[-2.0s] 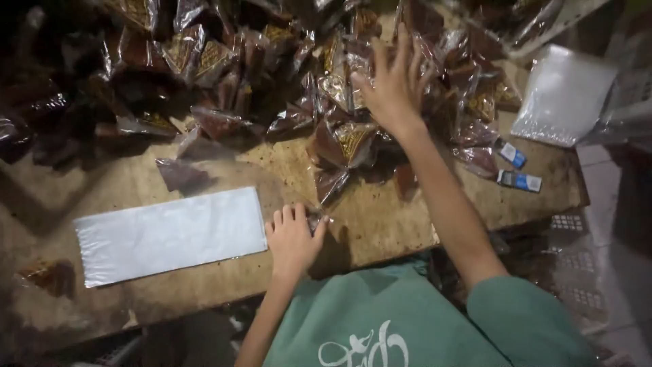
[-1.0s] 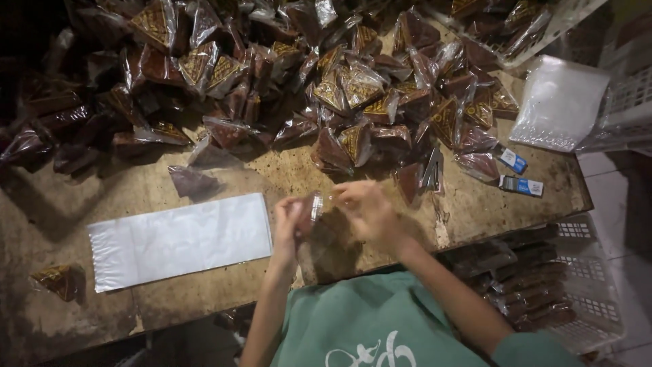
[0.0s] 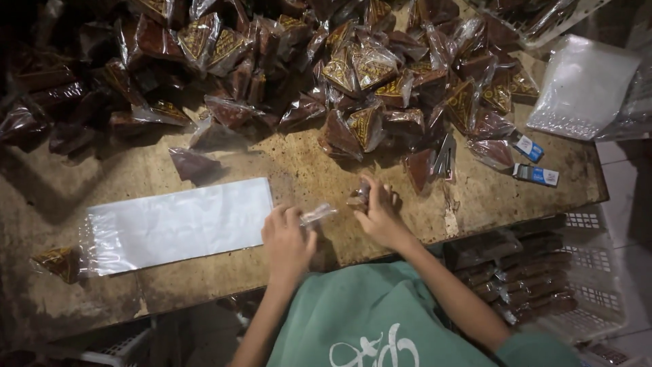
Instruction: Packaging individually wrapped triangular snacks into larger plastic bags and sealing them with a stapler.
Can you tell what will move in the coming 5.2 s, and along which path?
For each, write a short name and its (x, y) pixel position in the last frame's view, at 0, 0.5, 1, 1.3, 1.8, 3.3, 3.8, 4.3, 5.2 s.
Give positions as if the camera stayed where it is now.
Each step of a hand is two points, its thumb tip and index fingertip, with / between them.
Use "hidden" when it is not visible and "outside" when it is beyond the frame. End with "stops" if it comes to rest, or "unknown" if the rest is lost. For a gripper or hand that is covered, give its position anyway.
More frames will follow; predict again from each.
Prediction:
long clear plastic bag: (314, 216) (313, 209) (303, 197) (315, 189) (311, 192) (305, 191) (278, 165) (279, 151) (278, 149)
wrapped triangular brown snack: (361, 196) (326, 235) (325, 208) (341, 200) (325, 201) hidden hidden hidden hidden
wrapped triangular brown snack: (419, 168) (419, 168) (419, 168) (419, 168) (419, 168) (347, 211) (301, 187) hidden hidden
wrapped triangular brown snack: (365, 127) (365, 127) (365, 127) (365, 127) (365, 127) (365, 127) (365, 127) (362, 141) (392, 178)
left hand: (310, 232)/(300, 216) (306, 229)/(302, 221) (319, 232)/(318, 229) (312, 226)/(312, 224) (342, 219)/(330, 216) (350, 234)/(342, 193) (305, 192)/(305, 189) (299, 193)/(294, 144) (314, 208)/(316, 189)
right hand: (358, 216)/(365, 179) (342, 256)/(319, 229) (325, 229)/(331, 200) (349, 194)/(339, 195) (359, 196)/(362, 187) (351, 233)/(342, 195) (335, 207)/(330, 201) (345, 157)/(358, 142) (376, 193)/(404, 157)

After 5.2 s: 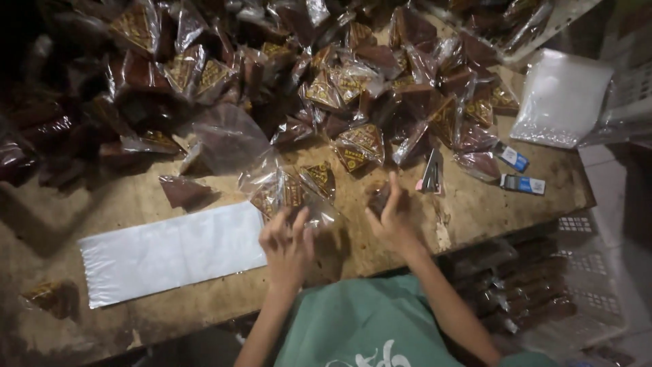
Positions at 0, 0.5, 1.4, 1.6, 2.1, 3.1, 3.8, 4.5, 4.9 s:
long clear plastic bag: (267, 173) (277, 198) (273, 191) (273, 195) (268, 192) (261, 183) (263, 187) (288, 199) (297, 197)
wrapped triangular brown snack: (319, 178) (319, 178) (314, 173) (335, 207) (353, 230) hidden hidden hidden hidden
wrapped triangular brown snack: (380, 198) (332, 215) hidden hidden hidden hidden hidden hidden hidden
wrapped triangular brown snack: (352, 155) (352, 155) (352, 158) (348, 162) (348, 162) (346, 171) hidden hidden hidden
wrapped triangular brown snack: hidden hidden hidden hidden hidden hidden (347, 154) (338, 222) hidden
left hand: (305, 229)/(306, 211) (327, 240)/(324, 236) (326, 172)/(320, 161) (334, 212)/(321, 180) (334, 230)/(316, 200) (294, 222)/(291, 196) (302, 250)/(303, 240) (341, 243)/(336, 241) (359, 237)/(364, 225)
right hand: (366, 211)/(391, 175) (330, 225)/(335, 209) (369, 159)/(382, 142) (354, 195)/(363, 169) (340, 238)/(347, 213) (334, 191)/(346, 166) (334, 162)/(351, 129) (348, 219)/(349, 213) (360, 244)/(354, 227)

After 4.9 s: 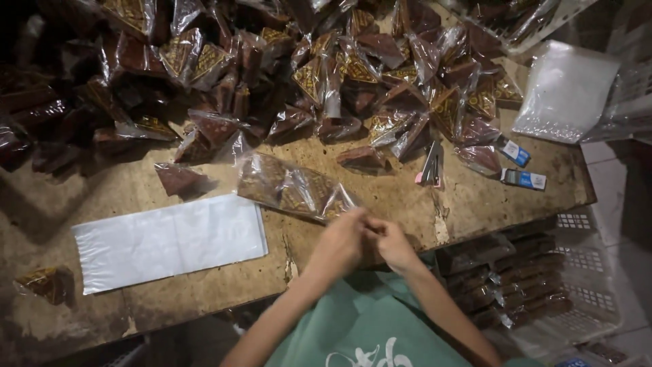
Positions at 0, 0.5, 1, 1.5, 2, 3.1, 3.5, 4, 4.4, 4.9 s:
long clear plastic bag: (295, 189) (299, 203) (307, 209) (361, 225) (374, 248) (381, 221) (378, 215) (370, 211) (377, 208) (393, 202)
small pink and metal stapler: (430, 164) (430, 164) (430, 164) (430, 164) (430, 164) (430, 164) (439, 168) (430, 199) (453, 197) (449, 185)
left hand: (357, 230)/(363, 218) (378, 250)/(377, 233) (368, 257)/(370, 232) (366, 247)/(363, 219) (378, 266)/(376, 211) (397, 248)/(394, 221) (403, 230)/(407, 220) (401, 210)/(388, 207) (421, 215)/(427, 204) (388, 229)/(395, 172)
right hand: (359, 237)/(353, 220) (374, 238)/(360, 216) (384, 193)/(353, 196) (429, 215)/(438, 204) (391, 232)/(388, 246) (417, 172)/(399, 190) (449, 157)/(437, 154) (474, 203)/(425, 196) (509, 191)/(448, 193) (474, 185)/(483, 186)

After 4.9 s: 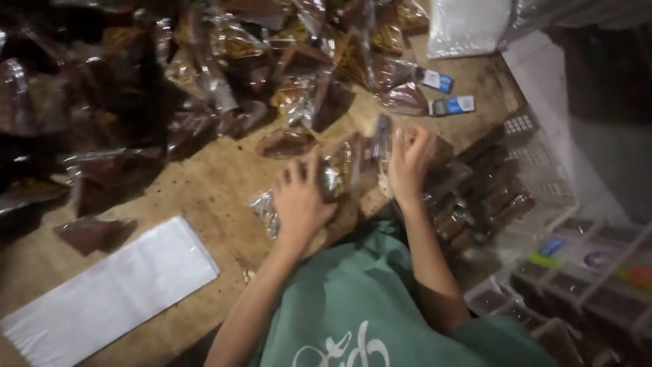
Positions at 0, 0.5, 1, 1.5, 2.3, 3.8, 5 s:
long clear plastic bag: (326, 178) (497, 191) hidden hidden hidden hidden hidden
long clear plastic bag: hidden hidden hidden hidden (101, 304) (120, 269) (204, 219)
wrapped triangular brown snack: (285, 143) (285, 143) (285, 143) (285, 143) (285, 143) (281, 184) (296, 185)
left hand: (332, 206)/(315, 147) (337, 184)/(322, 162) (207, 209)/(198, 199) (170, 252)/(157, 250) (187, 253)/(181, 261) (199, 233)/(193, 264) (245, 242)/(230, 242)
right hand: (400, 133)/(410, 131) (477, 177)/(539, 192) (417, 202)/(423, 197) (407, 191)/(433, 184) (438, 198)/(448, 197) (277, 214)/(265, 178) (292, 210)/(279, 171)

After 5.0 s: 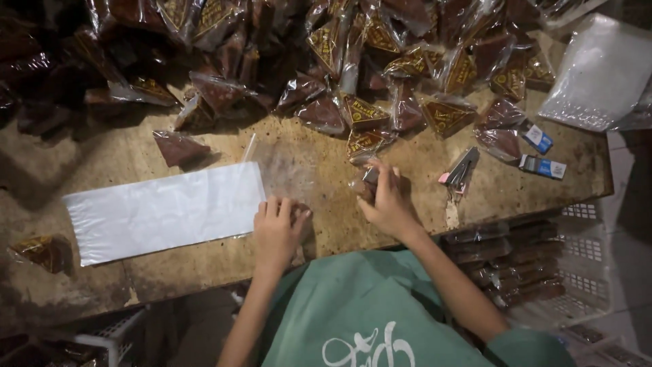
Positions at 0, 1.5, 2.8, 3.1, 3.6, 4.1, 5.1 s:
long clear plastic bag: (280, 178) (288, 176) (268, 159) (264, 159) (266, 157) (266, 150) (274, 154)
wrapped triangular brown snack: (368, 181) (319, 192) (292, 175) (289, 184) hidden hidden hidden
wrapped triangular brown snack: (369, 142) (369, 142) (352, 186) (348, 185) hidden hidden hidden
wrapped triangular brown snack: hidden hidden (377, 164) (397, 171) (370, 192) (327, 220) (327, 187)
left hand: (307, 214)/(294, 208) (324, 222)/(320, 215) (345, 203)/(339, 174) (359, 202)/(341, 173) (321, 188)/(277, 147) (305, 189)/(292, 145) (335, 201)/(317, 160)
right hand: (360, 203)/(368, 162) (323, 205)/(321, 190) (361, 164)/(369, 150) (394, 179)/(393, 165) (364, 210)/(367, 179) (337, 234)/(321, 209) (318, 206)/(330, 171)

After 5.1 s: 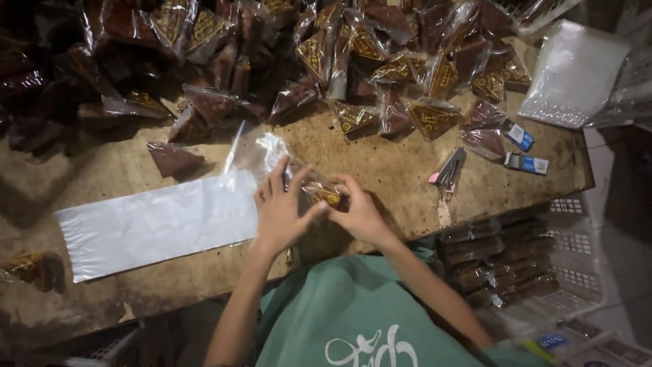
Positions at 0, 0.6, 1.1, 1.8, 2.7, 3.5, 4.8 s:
long clear plastic bag: (270, 163) (257, 159) (257, 150) (262, 152) (274, 167) (282, 168) (270, 155)
wrapped triangular brown snack: (323, 193) (286, 180) hidden hidden hidden hidden hidden
wrapped triangular brown snack: (354, 117) (354, 117) (344, 133) hidden hidden hidden hidden
wrapped triangular brown snack: hidden hidden hidden (330, 156) (313, 182) hidden hidden
wrapped triangular brown snack: (393, 114) (393, 114) (393, 114) (393, 114) (393, 114) (358, 157) hidden
left hand: (331, 206)/(312, 167) (290, 203)/(293, 188) (282, 183)/(277, 138) (294, 193)/(294, 171) (338, 210)/(332, 203) (351, 204)/(307, 168) (295, 213)/(302, 214)
right hand: (315, 212)/(325, 177) (318, 191)/(309, 179) (337, 161)/(341, 138) (322, 169)/(329, 127) (330, 201)/(319, 198) (352, 174)/(366, 142) (417, 129)/(442, 85)

